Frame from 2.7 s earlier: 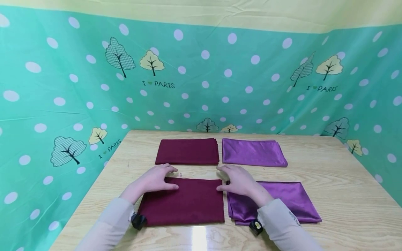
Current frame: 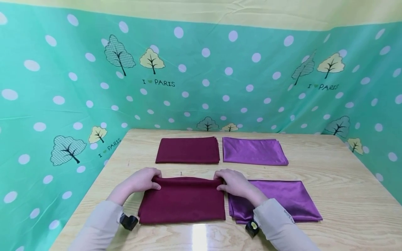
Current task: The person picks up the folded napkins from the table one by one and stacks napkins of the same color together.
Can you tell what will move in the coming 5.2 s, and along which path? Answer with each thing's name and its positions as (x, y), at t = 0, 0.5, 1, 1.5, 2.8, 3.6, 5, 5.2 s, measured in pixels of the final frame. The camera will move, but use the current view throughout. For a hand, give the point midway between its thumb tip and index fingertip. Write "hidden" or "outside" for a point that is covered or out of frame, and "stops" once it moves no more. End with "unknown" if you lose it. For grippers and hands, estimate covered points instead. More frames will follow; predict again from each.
folded maroon napkin: (185, 199) (186, 194) (189, 185) (190, 179) (191, 172) (192, 167) (190, 161) (190, 161)
left hand: (157, 186) (158, 181) (160, 171) (162, 166) (160, 159) (161, 155) (159, 147) (158, 146)
right hand: (214, 187) (216, 180) (218, 170) (218, 163) (218, 158) (219, 154) (216, 149) (215, 148)

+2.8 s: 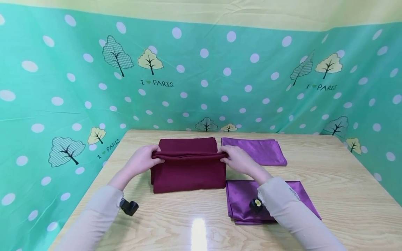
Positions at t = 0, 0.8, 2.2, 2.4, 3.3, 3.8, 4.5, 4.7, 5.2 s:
folded maroon napkin: (190, 173) (190, 168) (188, 162) (188, 161) (187, 158) (187, 155) (187, 150) stops
left hand: (158, 160) (159, 156) (157, 148) (156, 147) (155, 143) (156, 140) (157, 133) stops
right hand: (217, 158) (218, 154) (215, 150) (214, 148) (214, 142) (214, 140) (215, 137) stops

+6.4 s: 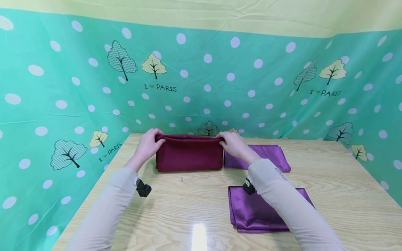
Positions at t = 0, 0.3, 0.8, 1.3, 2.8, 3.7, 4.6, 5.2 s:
left hand: (160, 138) (161, 140) (162, 143) (163, 144) (167, 141) (181, 145) (215, 163) (234, 181)
right hand: (215, 141) (216, 142) (215, 144) (216, 147) (215, 147) (224, 156) (240, 171) (251, 180)

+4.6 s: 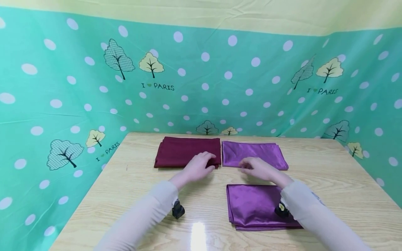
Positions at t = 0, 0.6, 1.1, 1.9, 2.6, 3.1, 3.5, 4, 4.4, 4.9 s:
folded purple satin napkin: (271, 206) (271, 206) (271, 206) (272, 207) (272, 207) (272, 207) (272, 207) (270, 203) (268, 196) (265, 187)
left hand: (213, 162) (232, 180) (238, 190) (238, 193) (238, 193) (238, 194) (238, 194) (237, 191) (235, 183) (233, 173)
right hand: (239, 170) (249, 178) (262, 187) (285, 196) (295, 197) (295, 198) (295, 197) (295, 191) (294, 184) (294, 176)

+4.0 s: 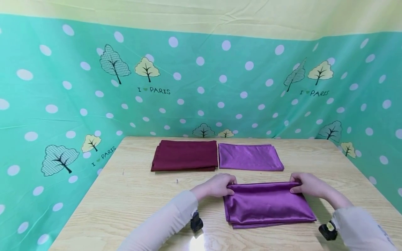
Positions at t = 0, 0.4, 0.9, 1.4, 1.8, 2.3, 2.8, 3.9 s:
folded purple satin napkin: (267, 204) (264, 197) (262, 188) (259, 176) (258, 169) (257, 160) (256, 156) (253, 155)
left hand: (234, 192) (231, 185) (229, 175) (229, 165) (228, 158) (228, 150) (228, 145) (227, 142)
right hand: (290, 191) (290, 184) (289, 176) (289, 167) (288, 162) (287, 152) (286, 146) (281, 143)

